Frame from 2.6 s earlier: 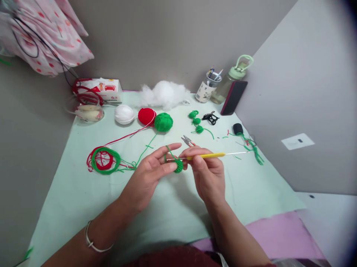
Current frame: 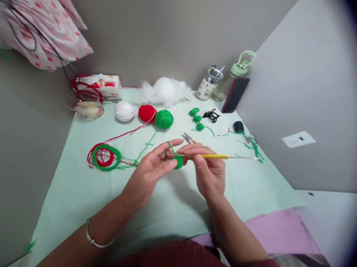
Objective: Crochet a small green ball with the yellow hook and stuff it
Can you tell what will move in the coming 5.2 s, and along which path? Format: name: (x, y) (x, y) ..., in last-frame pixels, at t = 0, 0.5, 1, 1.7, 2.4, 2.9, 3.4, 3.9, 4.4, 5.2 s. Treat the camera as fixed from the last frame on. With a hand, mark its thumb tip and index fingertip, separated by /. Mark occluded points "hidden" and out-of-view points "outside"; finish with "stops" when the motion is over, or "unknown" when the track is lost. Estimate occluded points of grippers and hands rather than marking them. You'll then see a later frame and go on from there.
yellow-handled crochet hook: (211, 156) (219, 155) (212, 147) (222, 156) (222, 169) (213, 149) (218, 176) (209, 158) (212, 154) (221, 165)
small green crochet piece: (178, 161) (170, 155) (176, 160) (173, 158) (174, 157) (177, 159) (172, 157) (177, 160) (174, 159) (171, 157)
right hand: (198, 153)/(186, 153) (199, 154)/(191, 151) (204, 145)/(192, 151) (206, 155)/(195, 155) (195, 161)/(185, 155) (206, 148)/(193, 152) (189, 164)/(178, 159) (194, 155)/(183, 154) (199, 153)/(189, 152) (198, 160)/(188, 156)

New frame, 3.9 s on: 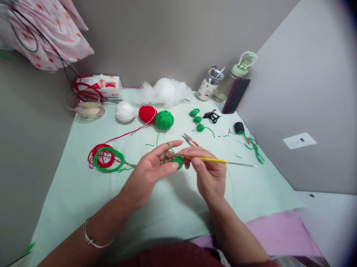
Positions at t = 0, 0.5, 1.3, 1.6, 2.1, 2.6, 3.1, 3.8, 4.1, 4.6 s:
yellow-handled crochet hook: (210, 159) (213, 156) (222, 167) (192, 191) (212, 164) (208, 157) (209, 155) (220, 165) (205, 186) (199, 182)
loose coil of green yarn: (109, 159) (111, 160) (113, 160) (113, 160) (113, 161) (116, 161) (117, 160) (117, 160) (123, 160) (128, 164)
right hand: (195, 157)/(184, 155) (199, 155)/(190, 154) (199, 162)/(189, 157) (184, 167)/(173, 163) (187, 161)/(179, 156) (196, 154)/(186, 154) (194, 155)/(184, 155) (197, 161)/(187, 156) (188, 166)/(178, 160) (183, 164)/(176, 158)

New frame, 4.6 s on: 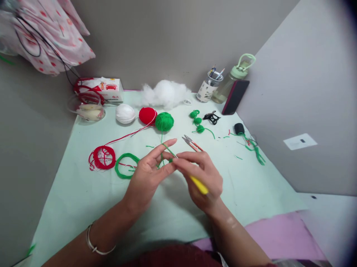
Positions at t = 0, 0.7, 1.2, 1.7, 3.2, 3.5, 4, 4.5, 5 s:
yellow-handled crochet hook: (198, 184) (211, 150) (214, 180) (209, 160) (221, 178) (211, 149) (205, 158) stops
small green crochet piece: (172, 160) (177, 163) (172, 161) (179, 164) (173, 162) (179, 165) stops
loose coil of green yarn: (128, 166) (130, 167) (130, 167) (135, 169) stops
left hand: (179, 159)/(176, 140) (181, 161)/(180, 145) (176, 161)/(175, 145) (181, 162)/(180, 143) (177, 161)/(175, 146) (180, 162)/(180, 146) (181, 162)/(179, 142) (180, 162)/(179, 143) (179, 161)/(176, 140)
right hand: (183, 166)/(175, 160) (203, 149)/(192, 153) (188, 170)/(178, 162) (193, 158)/(185, 157) (196, 167)/(188, 163) (204, 147)/(193, 152) (190, 159)/(184, 156) (189, 159)/(184, 156) (188, 156)/(183, 155)

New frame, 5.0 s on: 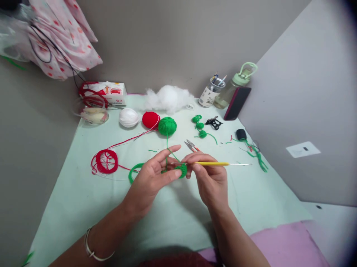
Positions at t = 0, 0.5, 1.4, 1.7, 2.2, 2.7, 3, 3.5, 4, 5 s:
yellow-handled crochet hook: (210, 163) (220, 162) (201, 211) (194, 208) (219, 168) (214, 159) (214, 168) (224, 167) (211, 166) (231, 178)
small green crochet piece: (182, 171) (183, 174) (175, 166) (180, 168) (181, 169) (178, 173) (181, 168) (177, 166) (182, 174) (178, 170)
loose coil of green yarn: (136, 173) (136, 173) (136, 173) (136, 173) (136, 175) (140, 173) (140, 173) (141, 174) (141, 175) (156, 175)
left hand: (184, 168)/(181, 146) (183, 171)/(182, 149) (177, 166)/(174, 151) (184, 163)/(181, 147) (182, 166)/(183, 149) (183, 169)/(189, 152) (186, 167)/(185, 150) (182, 162)/(182, 150) (184, 165)/(185, 151) (181, 168)/(184, 154)
right hand: (193, 163)/(189, 162) (209, 161)/(198, 167) (179, 177)/(173, 176) (181, 178)/(172, 173) (200, 164)/(192, 165) (204, 158)/(195, 162) (197, 163)/(190, 163) (199, 165)/(191, 162) (197, 163)/(190, 162) (201, 173)/(191, 171)

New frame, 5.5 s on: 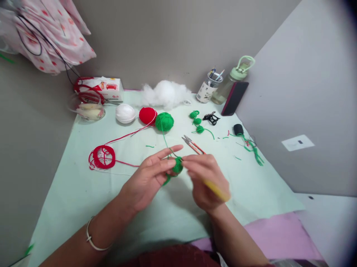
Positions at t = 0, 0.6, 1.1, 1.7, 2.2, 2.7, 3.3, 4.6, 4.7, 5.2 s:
yellow-handled crochet hook: (215, 190) (200, 190) (210, 161) (206, 160) (206, 148) (209, 154) (210, 147) (222, 168) (212, 194) (211, 159)
loose coil of green yarn: (168, 179) (167, 179) (164, 178) (167, 166) (168, 180) (167, 178) (165, 172) (159, 167) (160, 166) (166, 178)
left hand: (178, 157)/(182, 145) (178, 157)/(184, 148) (181, 159)/(181, 142) (184, 165)/(183, 146) (178, 166)/(187, 149) (181, 159)/(184, 145) (179, 163)/(183, 146) (177, 160)/(177, 146) (180, 160)/(176, 143) (180, 159)/(182, 144)
right hand: (191, 167)/(180, 164) (183, 166)/(176, 162) (189, 159)/(181, 157) (190, 158)/(183, 159) (199, 146)/(193, 153) (194, 154)/(187, 155) (203, 145)/(195, 154) (194, 164)/(185, 162) (186, 170)/(177, 165) (194, 157)/(186, 158)

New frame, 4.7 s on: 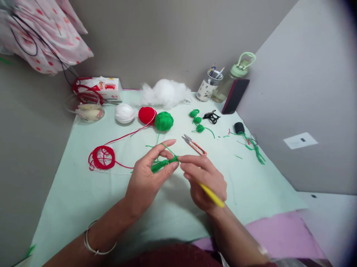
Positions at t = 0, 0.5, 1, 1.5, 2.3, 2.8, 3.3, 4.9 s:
yellow-handled crochet hook: (212, 195) (210, 159) (214, 151) (200, 192) (206, 147) (209, 150) (222, 176) (262, 143)
small green crochet piece: (173, 159) (178, 166) (173, 161) (174, 174) (171, 166) (178, 164) (172, 162) (267, 188)
loose coil of green yarn: (158, 166) (165, 179) (164, 176) (170, 182) (168, 181) (165, 174) (158, 167) hidden
left hand: (179, 160)/(175, 143) (179, 159)/(181, 144) (176, 160)/(177, 143) (179, 159)/(183, 149) (174, 162)/(184, 149) (180, 162)/(181, 146) (177, 163)/(178, 145) unknown
right hand: (185, 170)/(175, 165) (193, 157)/(184, 158) (202, 152)/(192, 156) (184, 167)/(177, 163) (200, 146)/(193, 153) (200, 148)/(190, 154) (192, 167)/(182, 164) (264, 152)/(265, 162)

